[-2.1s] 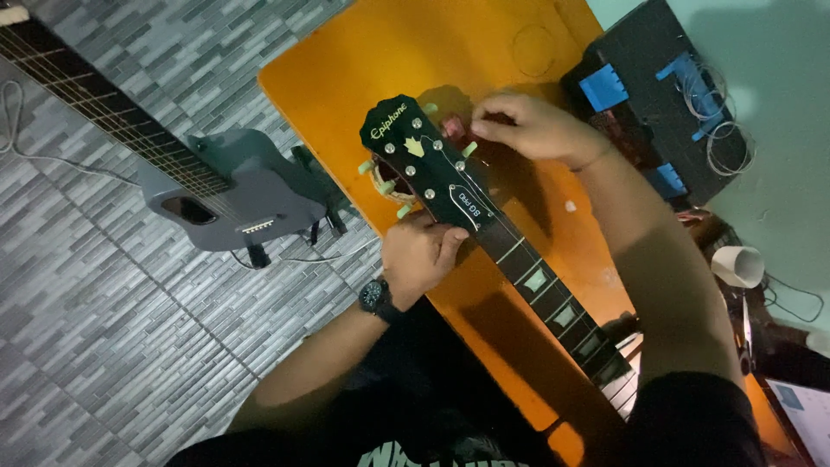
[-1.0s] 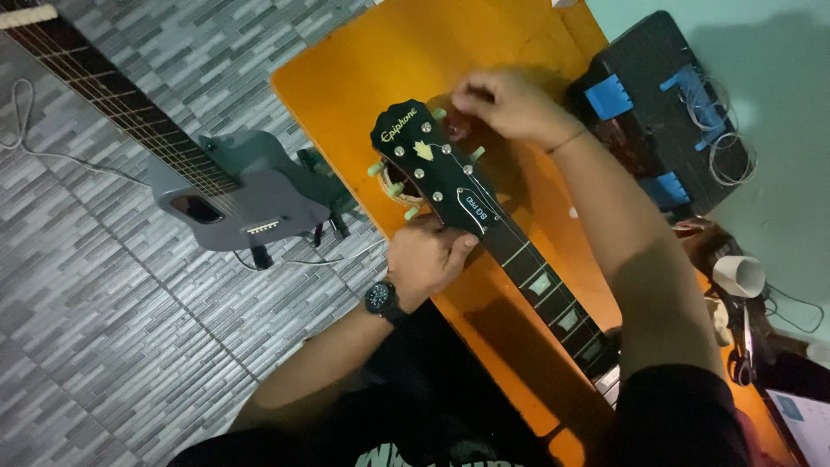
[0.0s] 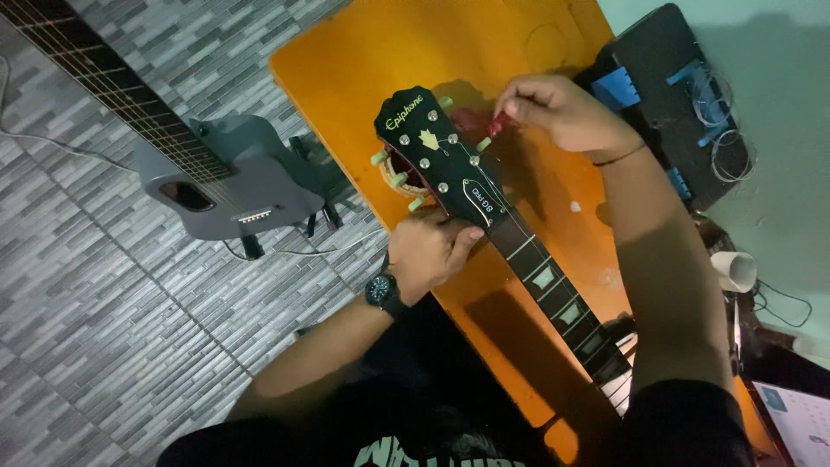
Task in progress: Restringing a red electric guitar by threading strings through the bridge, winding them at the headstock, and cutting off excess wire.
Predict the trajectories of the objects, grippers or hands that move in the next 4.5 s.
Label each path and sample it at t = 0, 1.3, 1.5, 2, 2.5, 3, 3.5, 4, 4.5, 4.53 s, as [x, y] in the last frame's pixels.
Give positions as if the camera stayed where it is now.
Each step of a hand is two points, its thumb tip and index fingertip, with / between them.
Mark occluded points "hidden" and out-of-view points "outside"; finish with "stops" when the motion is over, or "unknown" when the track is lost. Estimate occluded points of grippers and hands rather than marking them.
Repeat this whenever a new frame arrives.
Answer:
red string winder: [482, 125] [480, 99] [488, 107] [509, 137] stops
thin guitar string: [528, 231] [528, 231] [528, 231] [528, 231] [476, 173] [466, 164] [459, 154] [463, 150] [458, 146] [457, 146]
left hand: [478, 232]/[470, 238] [467, 226]/[445, 256] [465, 230]/[448, 254] [439, 141]/[432, 131] [431, 124]/[437, 107] [421, 114]/[428, 99] [448, 122]/[450, 110] [444, 105]/[444, 129] [427, 113]/[442, 124] [432, 113]/[443, 125]
right hand: [505, 110]/[499, 120] [507, 107]/[500, 98] [518, 114]/[512, 107] [533, 150]/[540, 135] [486, 171]/[489, 171] [497, 181]/[484, 170] [476, 176]/[465, 154] [489, 173]/[466, 155] stops

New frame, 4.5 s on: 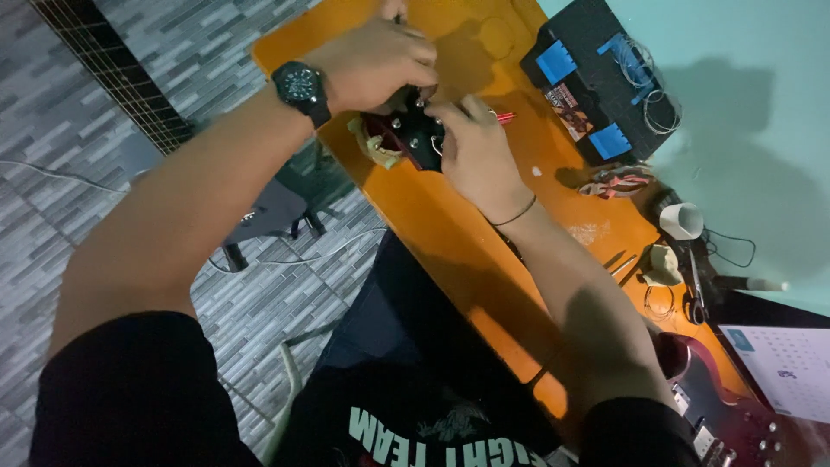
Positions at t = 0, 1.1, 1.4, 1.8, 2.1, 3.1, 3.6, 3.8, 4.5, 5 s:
thin guitar string: [425, 104] [462, 119] [549, 161] [735, 309] [729, 389] [741, 424] [713, 385] [703, 382] [719, 459] outside
left hand: [402, 83]/[412, 92] [402, 67]/[441, 37] [514, 242]/[512, 239] [670, 398]/[688, 394] [696, 404]/[708, 391] outside [726, 455]/[721, 459] [727, 459]/[722, 462] [725, 452]/[717, 451] [726, 457]/[722, 459]
right hand: [458, 132]/[428, 111] [481, 125]/[458, 117] [590, 170]/[566, 162] [777, 364]/[762, 347] [791, 394]/[801, 387] outside outside outside outside outside

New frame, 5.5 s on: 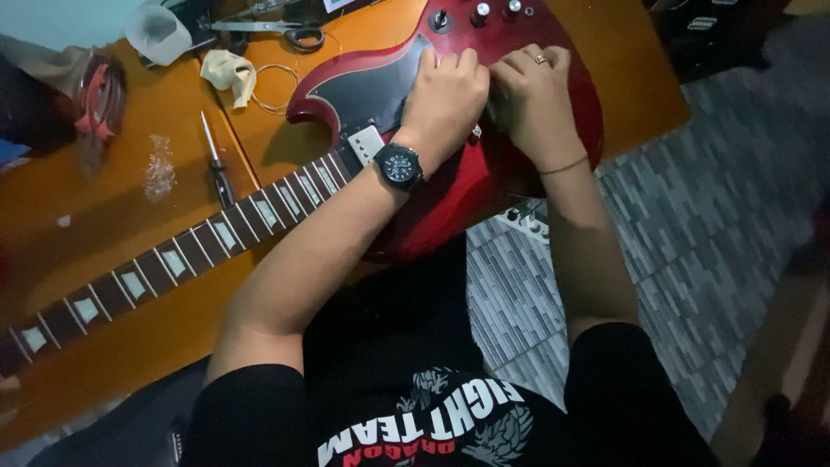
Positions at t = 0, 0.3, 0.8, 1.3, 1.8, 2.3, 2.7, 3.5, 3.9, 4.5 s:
thin guitar string: [490, 70] [532, 72] [492, 73] [547, 82] [568, 99] [499, 74] [497, 76] [503, 74] [552, 60] [508, 48]
left hand: [470, 78]/[472, 82] [466, 80]/[468, 87] [471, 76]/[471, 89] [468, 77]/[469, 87] [461, 85]/[466, 82] [469, 77]/[468, 87] [468, 74]/[468, 87] [455, 90]/[465, 73] [454, 102]/[456, 80] [460, 86]/[457, 78]
right hand: [501, 86]/[493, 86] [591, 73]/[566, 62] [507, 97]/[485, 76] [604, 82]/[603, 83] [648, 100]/[654, 96] [520, 94]/[494, 63] [524, 77]/[507, 78] [509, 71]/[507, 67] [584, 50]/[582, 49] [536, 52]/[541, 57]

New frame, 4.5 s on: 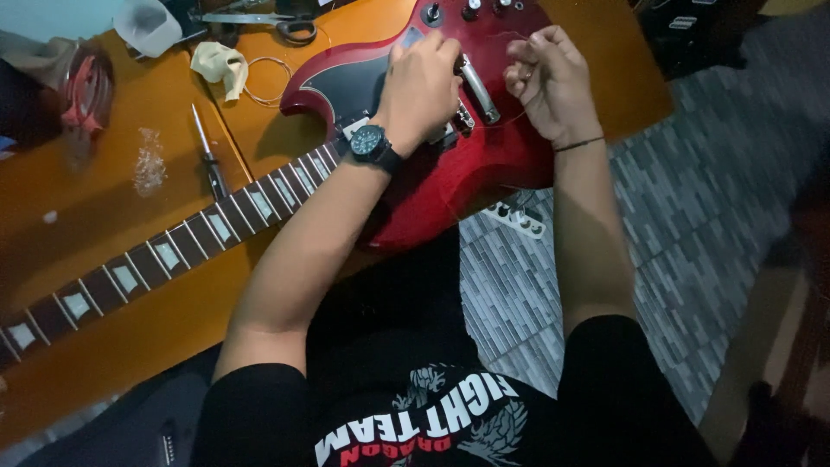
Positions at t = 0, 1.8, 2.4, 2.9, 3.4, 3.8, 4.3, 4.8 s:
thin guitar string: [503, 36] [465, 177] [340, 136] [245, 117] [216, 171] [209, 172] [252, 112] [284, 118]
black-handled scissors: [270, 22] [270, 22] [270, 22] [270, 22] [264, 19] [263, 19] [335, 63] [323, 114]
right hand: [531, 40]/[536, 45] [564, 32]/[554, 35] [380, 114]/[372, 122] [255, 76]/[257, 63] [304, 27]/[280, 2] [309, 21]/[287, 12] [365, 99]/[345, 69] [368, 145]/[327, 104]

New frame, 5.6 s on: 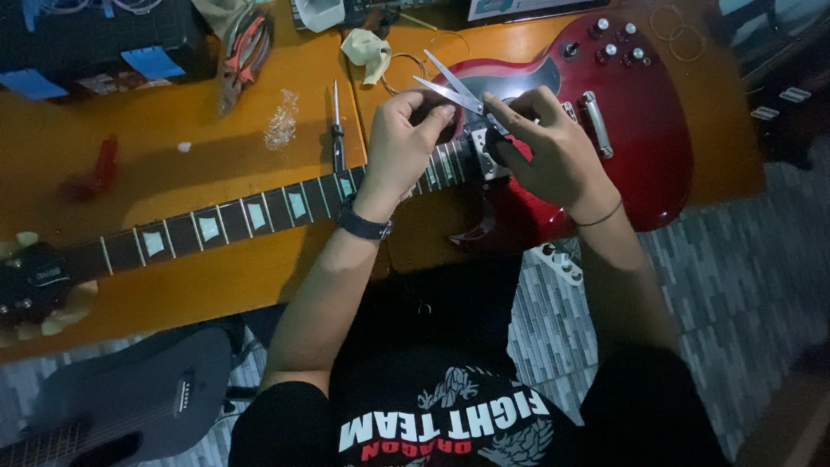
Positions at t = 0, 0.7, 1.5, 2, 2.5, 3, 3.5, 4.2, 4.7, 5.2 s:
thin guitar string: [455, 104] [458, 82] [424, 86] [428, 129] [440, 138] [437, 157] [442, 166] [420, 274] [397, 282] [271, 276]
black-handled scissors: [481, 108] [478, 88] [481, 42] stops
left hand: [450, 108]/[459, 109] [454, 82]/[458, 96] [417, 87]/[419, 66] [403, 93]/[404, 84] [415, 117]/[416, 97] [413, 133]/[416, 120] [421, 156]/[433, 136] [368, 274]/[377, 277] [340, 301]/[348, 300] [213, 298]/[223, 294]
right hand: [502, 138]/[489, 97] [502, 116]/[484, 83] [501, 43]/[497, 32] [510, 28]/[494, 34] [459, 163]/[440, 168] [464, 183]/[441, 191] [467, 183]/[449, 196] [510, 166]/[495, 166] [540, 181]/[526, 189] [669, 74]/[654, 87]

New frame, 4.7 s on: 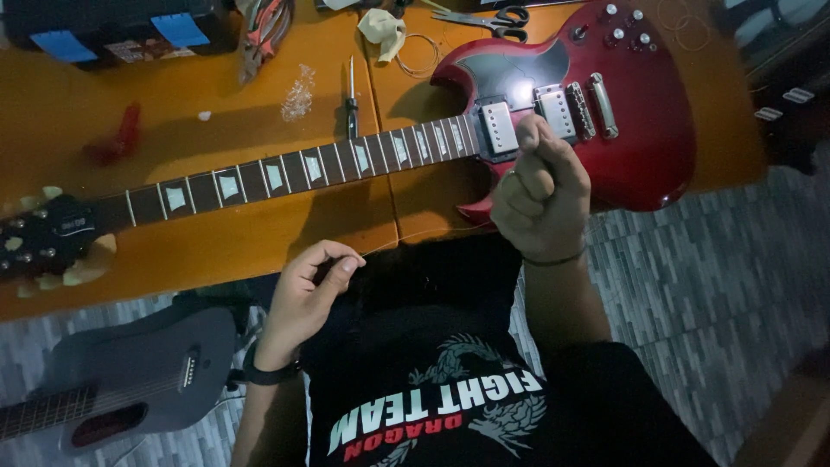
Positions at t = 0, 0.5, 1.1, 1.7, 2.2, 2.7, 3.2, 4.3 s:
thin guitar string: [409, 239] [287, 231] [379, 183] [429, 204] [369, 218] [382, 237] [400, 209] [367, 259]
left hand: [352, 259]/[359, 262] [230, 252]/[239, 251] [306, 209]/[320, 213] [408, 214]/[413, 232] [322, 217]/[332, 245] [386, 214]/[399, 209] [368, 229]/[385, 236] [338, 287]/[344, 305]
right hand: [548, 140]/[535, 146] [674, 51]/[659, 62] [686, 30]/[655, 26] [444, 189]/[436, 176] [410, 220]/[386, 214] [395, 230]/[397, 226] [419, 184]/[420, 176] [389, 241]/[382, 239]

